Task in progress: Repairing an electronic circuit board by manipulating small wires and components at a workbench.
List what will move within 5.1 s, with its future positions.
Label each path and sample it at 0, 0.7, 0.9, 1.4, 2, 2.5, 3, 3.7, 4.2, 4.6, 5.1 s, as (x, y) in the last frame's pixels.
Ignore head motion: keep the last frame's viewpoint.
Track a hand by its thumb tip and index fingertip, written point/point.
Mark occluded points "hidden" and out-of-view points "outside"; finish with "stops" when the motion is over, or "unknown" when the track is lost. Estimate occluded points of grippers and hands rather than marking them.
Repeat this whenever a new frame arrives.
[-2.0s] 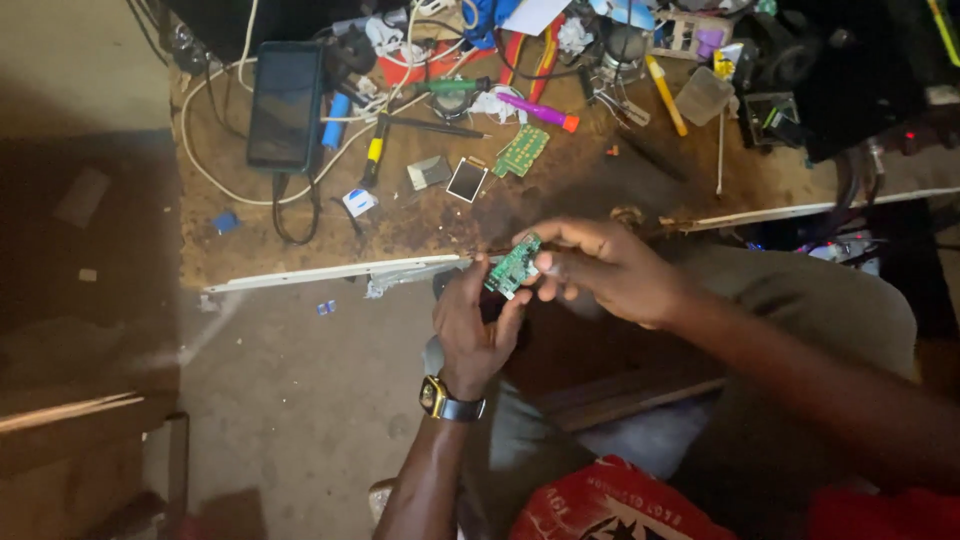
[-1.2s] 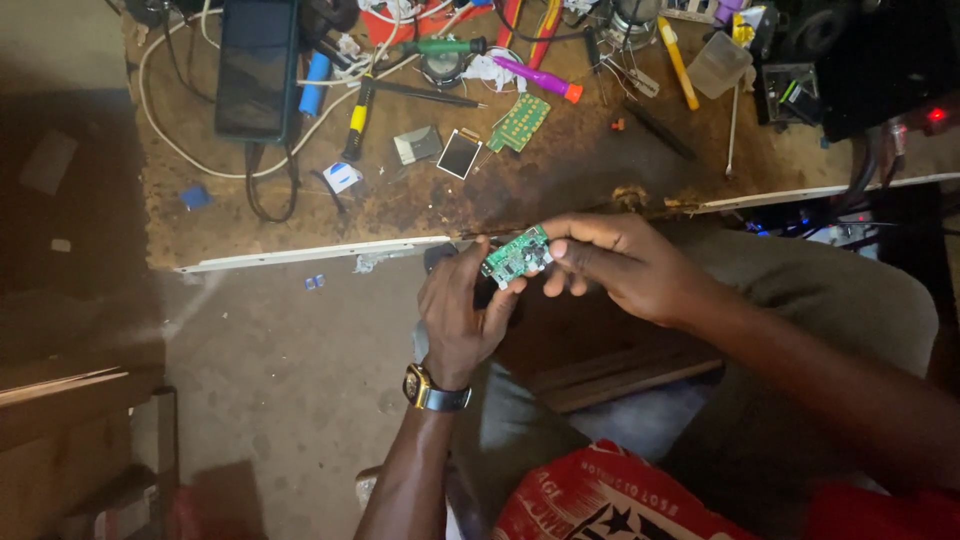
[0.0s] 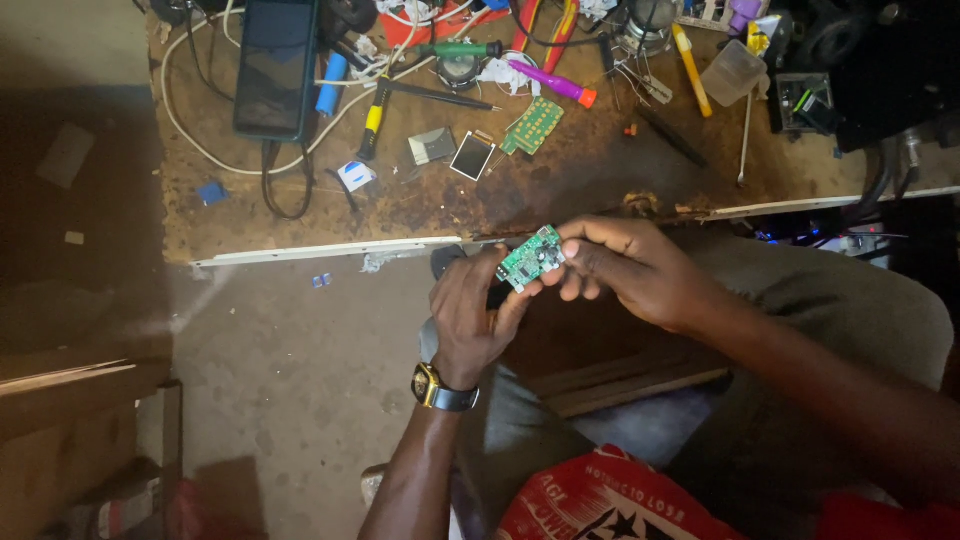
small green circuit board with soldered components: (530, 258) (533, 266) (537, 265) (607, 137) (685, 84) (686, 99) (687, 115) stops
left hand: (538, 286)/(502, 249) (518, 266)/(509, 238) (519, 269)/(511, 232) (515, 269)/(510, 232) (517, 267)/(524, 255) (515, 265)/(522, 257) (523, 262)/(529, 257) (506, 271)/(514, 279) (511, 268)/(514, 284) (489, 255)/(495, 264) (470, 240)/(480, 258)
right hand: (568, 247)/(541, 252) (551, 283)/(524, 242) (551, 279)/(524, 249) (638, 158)/(617, 149) (692, 100)/(704, 72) (652, 146)/(638, 118) (603, 162)/(603, 141) (513, 275)/(512, 263) (513, 282)/(510, 263) (611, 201)/(604, 182) (587, 172)/(598, 166)

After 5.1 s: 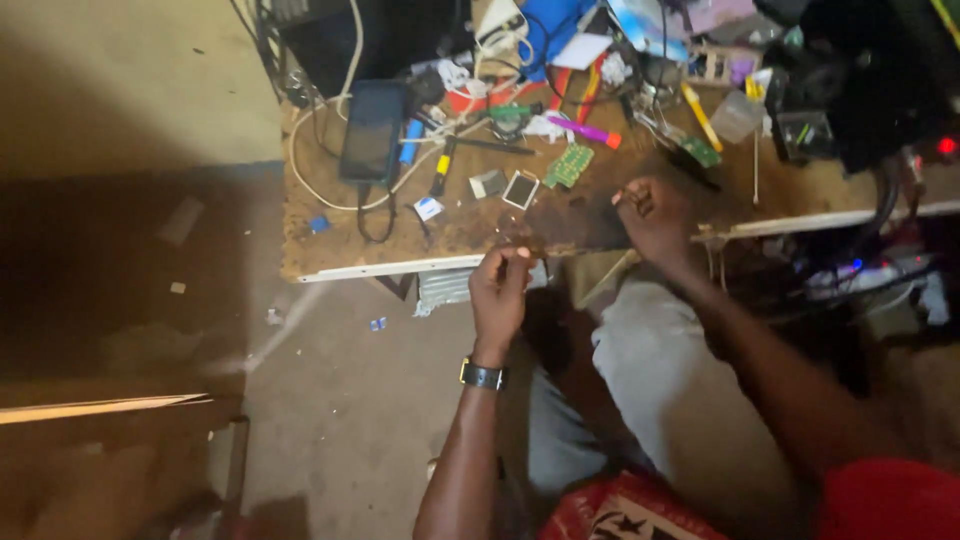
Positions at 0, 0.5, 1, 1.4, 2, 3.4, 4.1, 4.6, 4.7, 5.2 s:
left hand: (521, 248)/(530, 263) (507, 247)/(514, 256) (494, 236)/(503, 250) (506, 242)/(511, 255) (509, 242)/(513, 253) (517, 255)/(520, 265) (484, 154)/(491, 192) (139, 423)/(238, 418) (138, 459)/(239, 440) (61, 367)/(156, 390)
right hand: (618, 202)/(628, 196) (625, 201)/(636, 198) (609, 194)/(612, 191) (629, 193)/(621, 179) (620, 198)/(611, 191) (626, 201)/(615, 194) (629, 183)/(624, 200) (591, 76)/(588, 84) (587, 60)/(585, 69) (470, 99)/(461, 101)

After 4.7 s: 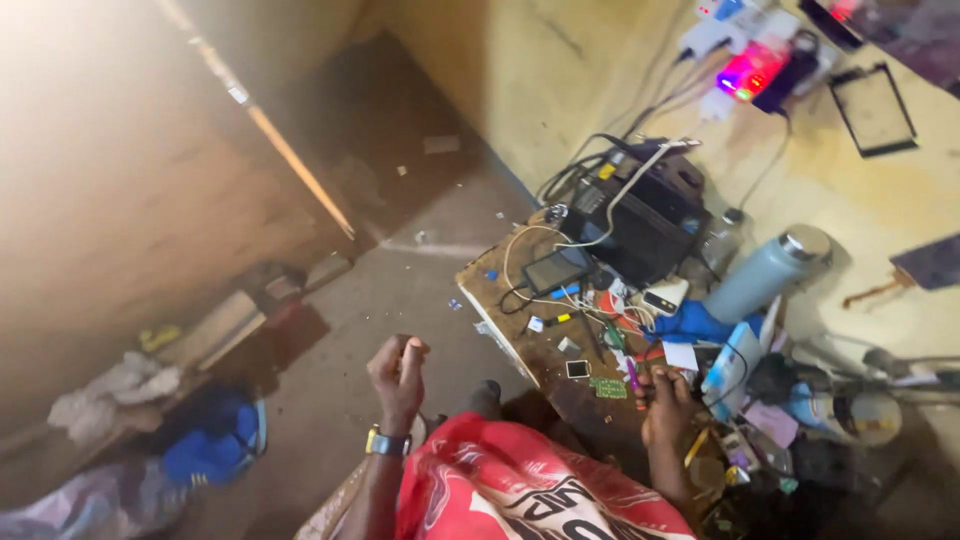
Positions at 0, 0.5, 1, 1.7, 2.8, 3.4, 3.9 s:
left hand: (416, 341)/(428, 356) (429, 311)/(432, 332) (357, 176)/(352, 197) (194, 252)/(218, 266) outside outside (13, 352)/(30, 346)
right hand: (659, 371)/(656, 371) (590, 336)/(590, 330) (559, 209)/(561, 206) (363, 139)/(369, 152) (125, 208)/(131, 214) outside (2, 188)/(16, 199)

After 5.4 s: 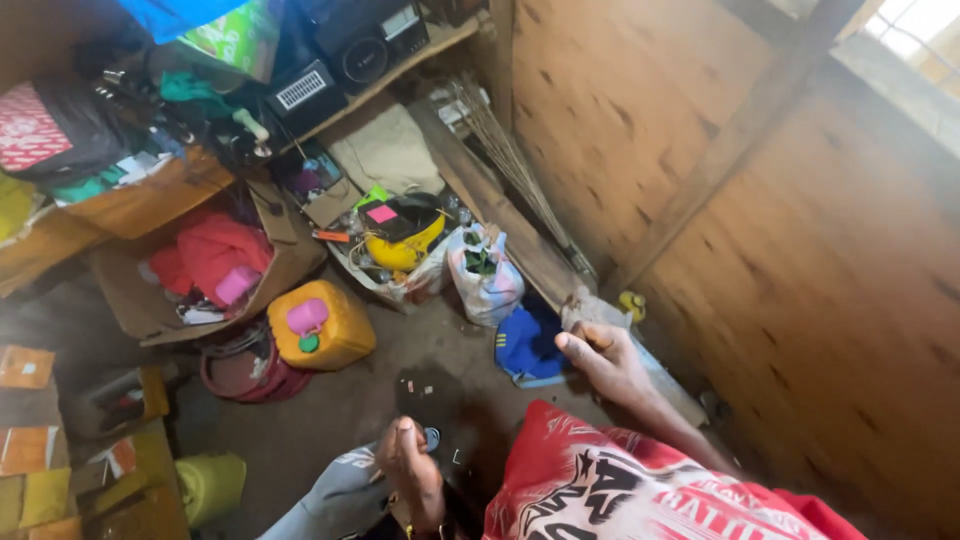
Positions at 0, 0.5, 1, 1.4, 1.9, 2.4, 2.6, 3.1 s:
left hand: (401, 429)/(418, 456) (394, 419)/(407, 444) (405, 415)/(422, 434) (378, 404)/(397, 417) (372, 407)/(391, 422) (365, 379)/(388, 395) (351, 363)/(371, 374) (245, 268)/(268, 284)
right hand: (559, 339)/(586, 367) (543, 320)/(552, 348) (538, 314)/(561, 342) (522, 294)/(544, 324) (510, 295)/(529, 321) (488, 287)/(506, 312) (463, 276)/(482, 299) (378, 186)/(387, 207)

